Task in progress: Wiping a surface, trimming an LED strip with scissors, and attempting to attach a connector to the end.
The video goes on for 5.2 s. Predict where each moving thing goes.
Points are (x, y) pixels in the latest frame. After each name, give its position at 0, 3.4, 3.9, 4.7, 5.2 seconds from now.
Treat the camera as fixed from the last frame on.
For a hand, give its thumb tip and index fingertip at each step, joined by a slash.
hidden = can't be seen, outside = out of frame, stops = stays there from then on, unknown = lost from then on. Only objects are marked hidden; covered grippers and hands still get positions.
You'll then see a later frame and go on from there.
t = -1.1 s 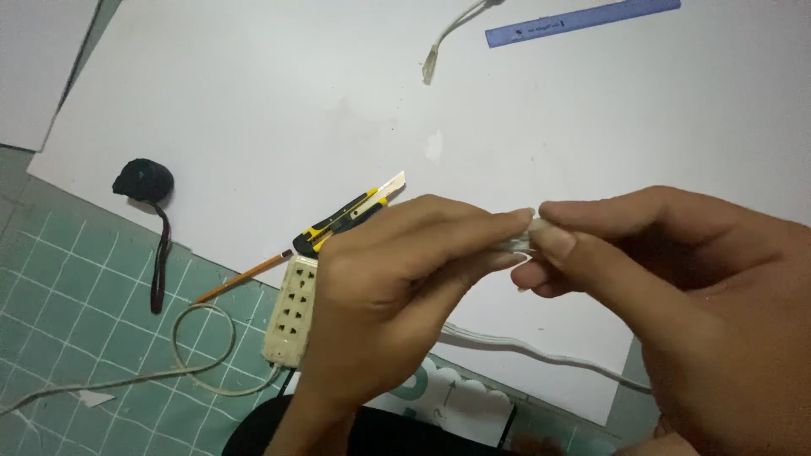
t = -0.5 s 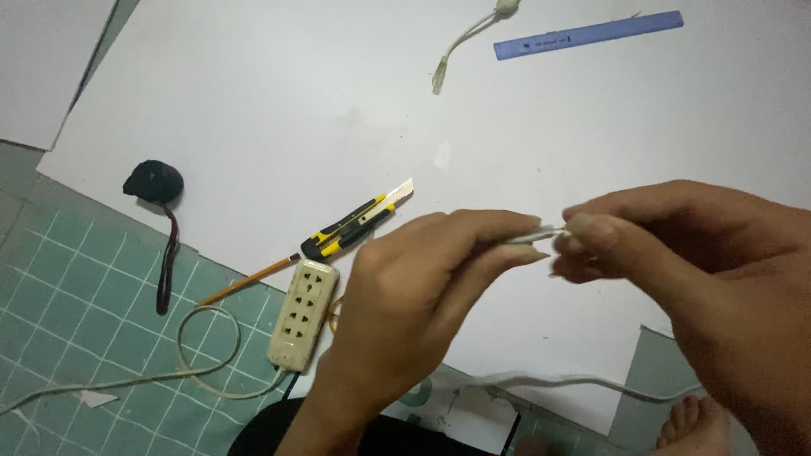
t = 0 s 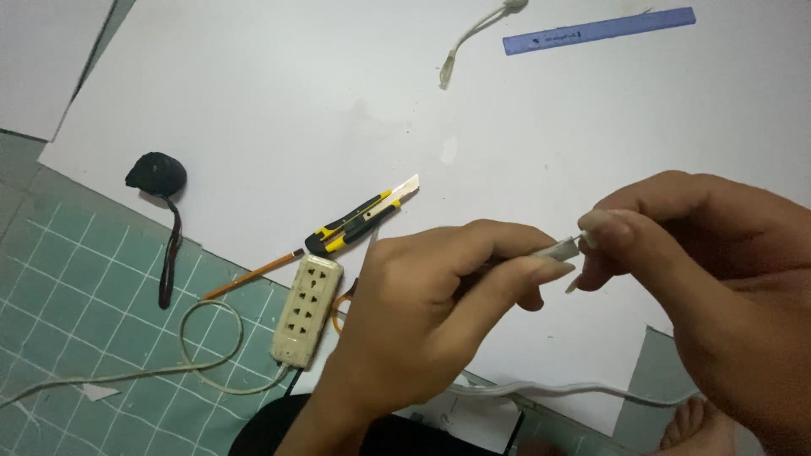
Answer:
white LED strip: (555, 252) (570, 279) (550, 285) (573, 302) (589, 293)
small white pin connector: (585, 239) (599, 270) (604, 279) (613, 292) (619, 289)
left hand: (542, 272)/(557, 261) (566, 299)/(567, 282) (557, 313)/(572, 313) (574, 309)/(574, 290) (577, 305)/(569, 293)
right hand: (607, 234)/(597, 236) (627, 260)/(622, 273) unknown

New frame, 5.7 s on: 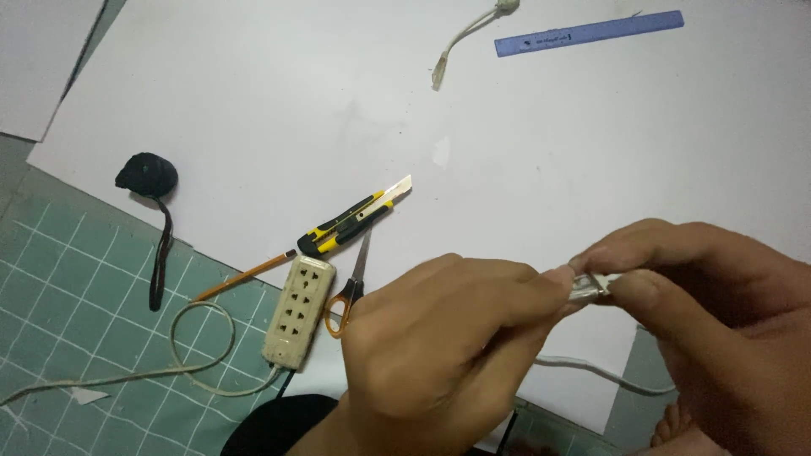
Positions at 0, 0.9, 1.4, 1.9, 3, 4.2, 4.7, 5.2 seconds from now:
white LED strip: (580, 289) (578, 294) (576, 293) (559, 294) (545, 291) (529, 260) (518, 259) (568, 275)
small white pin connector: (604, 284) (610, 289) (611, 290) hidden (591, 286) (587, 269) (590, 264) (621, 263)
left hand: (563, 296)/(555, 298) (578, 309)/(565, 287) (572, 310)/(574, 290) (543, 312)/(555, 305) (585, 314)/(569, 270) (574, 292)/(559, 199) (575, 288)/(539, 195) (571, 305)/(558, 274)
right hand: (631, 289)/(603, 267) (645, 294)/(620, 274) (620, 308)/(617, 288) (689, 312)/(666, 343) (605, 267)/(578, 294) (613, 262)/(584, 267) (624, 261)/(604, 257) (648, 252)/(627, 258)

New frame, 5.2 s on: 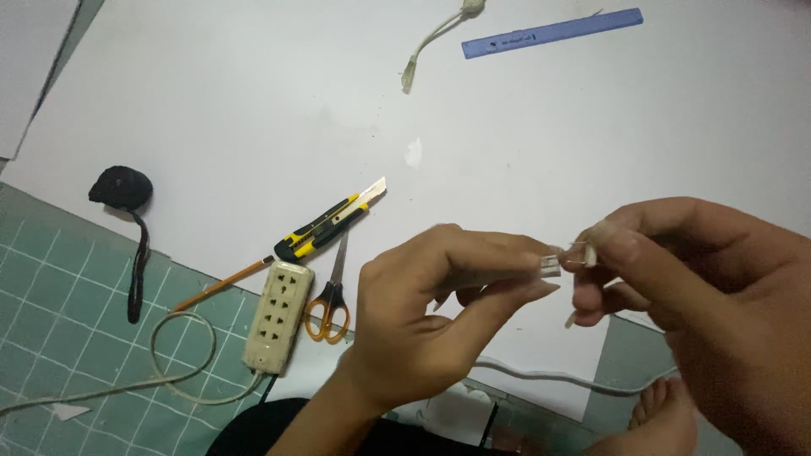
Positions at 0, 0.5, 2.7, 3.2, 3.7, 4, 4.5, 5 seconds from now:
white LED strip: (532, 267) (538, 273) (533, 283) (535, 283) (545, 278) (535, 281) (539, 281) (532, 273)
small white pin connector: (589, 255) (595, 264) hidden hidden (572, 288) (561, 287) (571, 279) (565, 270)
left hand: (536, 296)/(522, 266) (536, 298)/(485, 271) (522, 297)/(454, 271) (523, 297)/(461, 273) (536, 301)/(479, 304) (531, 298)/(478, 324) (533, 306)/(497, 304) (528, 298)/(495, 274)

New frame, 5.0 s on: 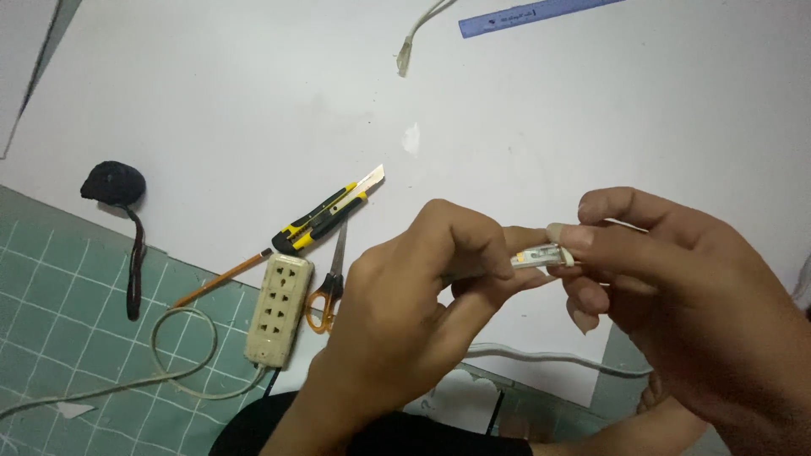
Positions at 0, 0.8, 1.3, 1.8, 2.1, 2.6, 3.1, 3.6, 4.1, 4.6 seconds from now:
white LED strip: (530, 258) (379, 189) (497, 248) (489, 252) (488, 252) (483, 259) (489, 258) (468, 253) (501, 290) (535, 324)
small white pin connector: (565, 255) (675, 221) (559, 242) (570, 254) (575, 250) (555, 256) (558, 258) (552, 277) (545, 276) (558, 294)
left hand: (526, 284)/(491, 261) (410, 201)/(383, 155) (546, 267)/(529, 200) (531, 267)/(516, 225) (534, 266)/(507, 215) (529, 272)/(485, 211) (529, 271)/(487, 214) (521, 278)/(481, 219) (514, 294)/(498, 280) (532, 310)/(519, 337)
right hand: (582, 233)/(568, 230) (684, 210)/(700, 180) (590, 248)/(599, 223) (597, 244)/(557, 256) (597, 251)/(566, 248) (587, 269)/(569, 255) (591, 263)/(562, 259) (581, 269)/(543, 279) (566, 289)/(535, 287) (566, 296)/(553, 307)

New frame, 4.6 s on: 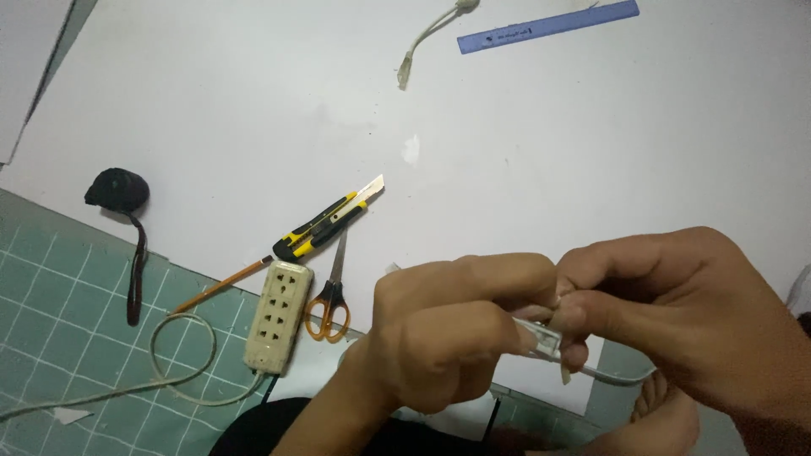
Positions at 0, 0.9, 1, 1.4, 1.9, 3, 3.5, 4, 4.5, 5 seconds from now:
white LED strip: (535, 337) (541, 278) (546, 279) (548, 283) (552, 282) (562, 286) (555, 279) (552, 275) (555, 278) (566, 274)
small white pin connector: (558, 308) (608, 272) (611, 270) (597, 273) (598, 276) (627, 259) (613, 266) (610, 270) (602, 273) (596, 274)
left hand: (531, 323)/(519, 350) (532, 305)/(524, 241) (532, 310)/(525, 238) (538, 309)/(533, 240) (536, 305)/(531, 239) (550, 308)/(541, 240) (553, 308)/(535, 235) (551, 300)/(538, 234) (552, 301)/(558, 240) (549, 284)/(565, 243)
right hand: (565, 310)/(552, 320) (625, 281)/(605, 260) (628, 280)/(609, 258) (627, 274)/(605, 277) (633, 276)/(598, 264) (653, 249)/(608, 229) (641, 259)/(612, 262) (634, 261)/(606, 270) (628, 270)/(600, 270) (607, 254)/(579, 259)

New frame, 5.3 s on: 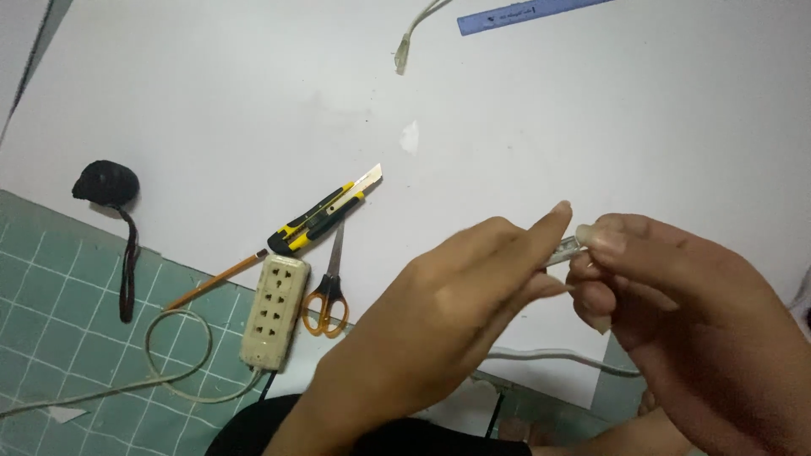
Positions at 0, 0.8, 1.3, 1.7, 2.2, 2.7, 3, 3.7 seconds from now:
white LED strip: (561, 251) (533, 249) (527, 248) (527, 250) (528, 244) (523, 226) (460, 182) (203, 169)
small white pin connector: (588, 247) (599, 238) (596, 238) (592, 239) (584, 235) (575, 231) hidden hidden
left hand: (547, 285)/(571, 209) (535, 272)/(532, 210) (534, 269)/(530, 210) (535, 272)/(528, 214) (526, 264)/(530, 219) (524, 242)/(528, 199) (470, 190)/(484, 186) (238, 162)/(242, 149)
right hand: (608, 220)/(569, 240) (603, 232)/(568, 255) (590, 232)/(565, 248) (581, 234)/(563, 241) (556, 232)/(549, 227) (546, 229)/(547, 212) (495, 207)/(492, 185) (425, 219)/(431, 215)

